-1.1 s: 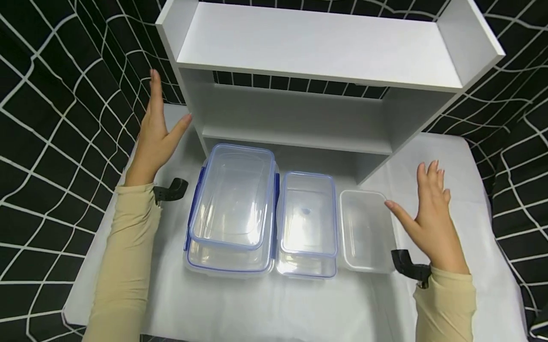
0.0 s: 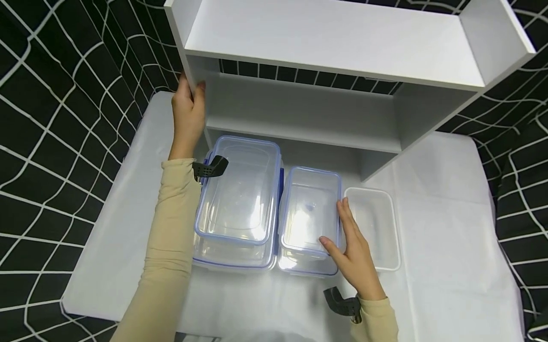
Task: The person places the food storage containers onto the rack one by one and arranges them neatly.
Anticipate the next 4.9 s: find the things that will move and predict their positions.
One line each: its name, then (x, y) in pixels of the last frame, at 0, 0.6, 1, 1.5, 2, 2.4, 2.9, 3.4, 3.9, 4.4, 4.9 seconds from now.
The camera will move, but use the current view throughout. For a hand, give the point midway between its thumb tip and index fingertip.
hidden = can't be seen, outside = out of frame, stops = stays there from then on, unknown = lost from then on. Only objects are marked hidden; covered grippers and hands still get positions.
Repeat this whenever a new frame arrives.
small clear container with blue-rimmed lid: (311, 211) (310, 212) (309, 211) (310, 209) (311, 209) (310, 206) (313, 204) (315, 197) (318, 190) (320, 180) (321, 167)
right hand: (336, 216) (329, 230) (329, 230) (329, 227) (331, 227) (329, 222) (333, 223) (338, 217) (342, 211) (345, 206) (344, 196)

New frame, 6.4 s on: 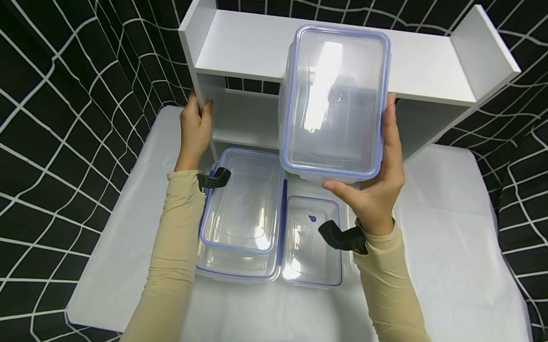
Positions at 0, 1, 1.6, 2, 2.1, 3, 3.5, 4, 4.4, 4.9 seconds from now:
small clear container with blue-rimmed lid: (333, 105) (311, 46) (305, 43) (294, 38) (288, 36) (258, 30) (242, 25) (239, 24) (238, 38) (238, 38)
right hand: (359, 144) (352, 70) (340, 82) (328, 79) (324, 78) (296, 67) (281, 63) (282, 64) (302, 88) (328, 148)

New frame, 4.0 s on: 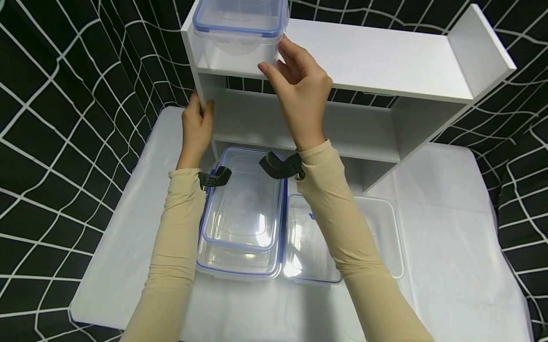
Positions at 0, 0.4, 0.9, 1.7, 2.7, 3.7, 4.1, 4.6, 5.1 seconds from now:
small clear container with blue-rimmed lid: (240, 25) (239, 40) stops
right hand: (281, 63) (301, 87) (327, 146) (351, 215) (397, 239) (394, 246) (390, 249) stops

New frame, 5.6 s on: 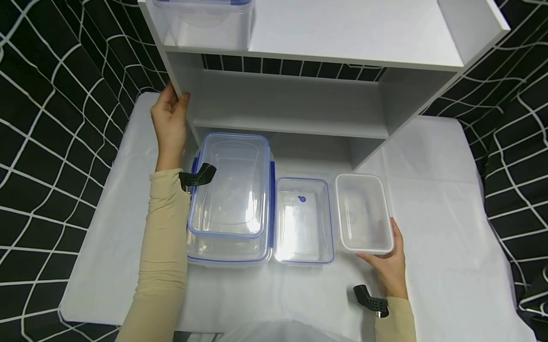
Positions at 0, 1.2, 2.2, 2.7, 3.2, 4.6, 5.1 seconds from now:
clear container with white lid: (364, 214) (366, 207) (364, 201) (365, 199) (365, 200) (379, 190) (384, 181)
right hand: (376, 230) (381, 227) (378, 217) (380, 218) (379, 219) (390, 212) (397, 208)

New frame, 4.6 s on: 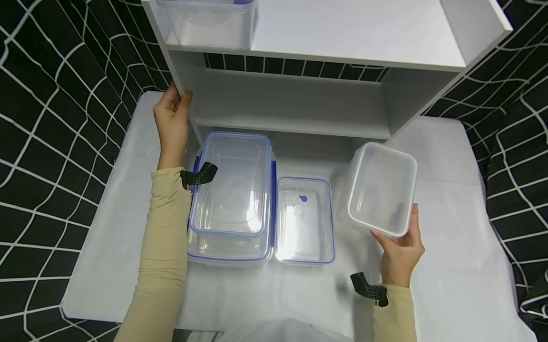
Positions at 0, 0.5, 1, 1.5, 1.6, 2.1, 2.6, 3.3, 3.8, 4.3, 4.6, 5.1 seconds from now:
clear container with white lid: (380, 190) (386, 181) (388, 170) (406, 147) (412, 136) (408, 97) (388, 55) (370, 23) (370, 22) (358, 15) (350, 10) (339, 6)
right hand: (391, 213) (398, 208) (403, 201) (419, 187) (424, 182) (424, 155) (415, 104) (416, 41) (402, 71) (388, 66) (378, 60) (369, 54)

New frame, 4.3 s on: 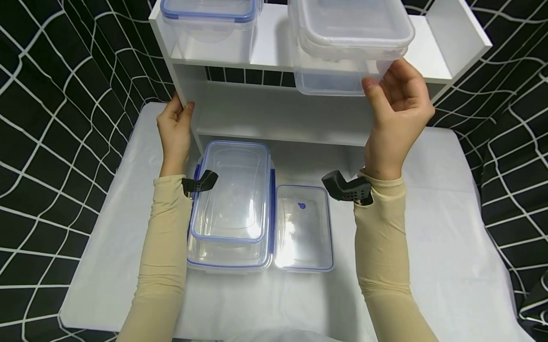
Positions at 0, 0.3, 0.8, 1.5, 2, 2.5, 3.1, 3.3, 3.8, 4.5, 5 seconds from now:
clear container with white lid: (349, 32) (341, 28) (331, 24) (318, 22) (317, 21) (317, 26) stops
right hand: (378, 78) (369, 72) (361, 67) (349, 61) (349, 60) (349, 79) (356, 124) (360, 140) (359, 190) (361, 209) (340, 226)

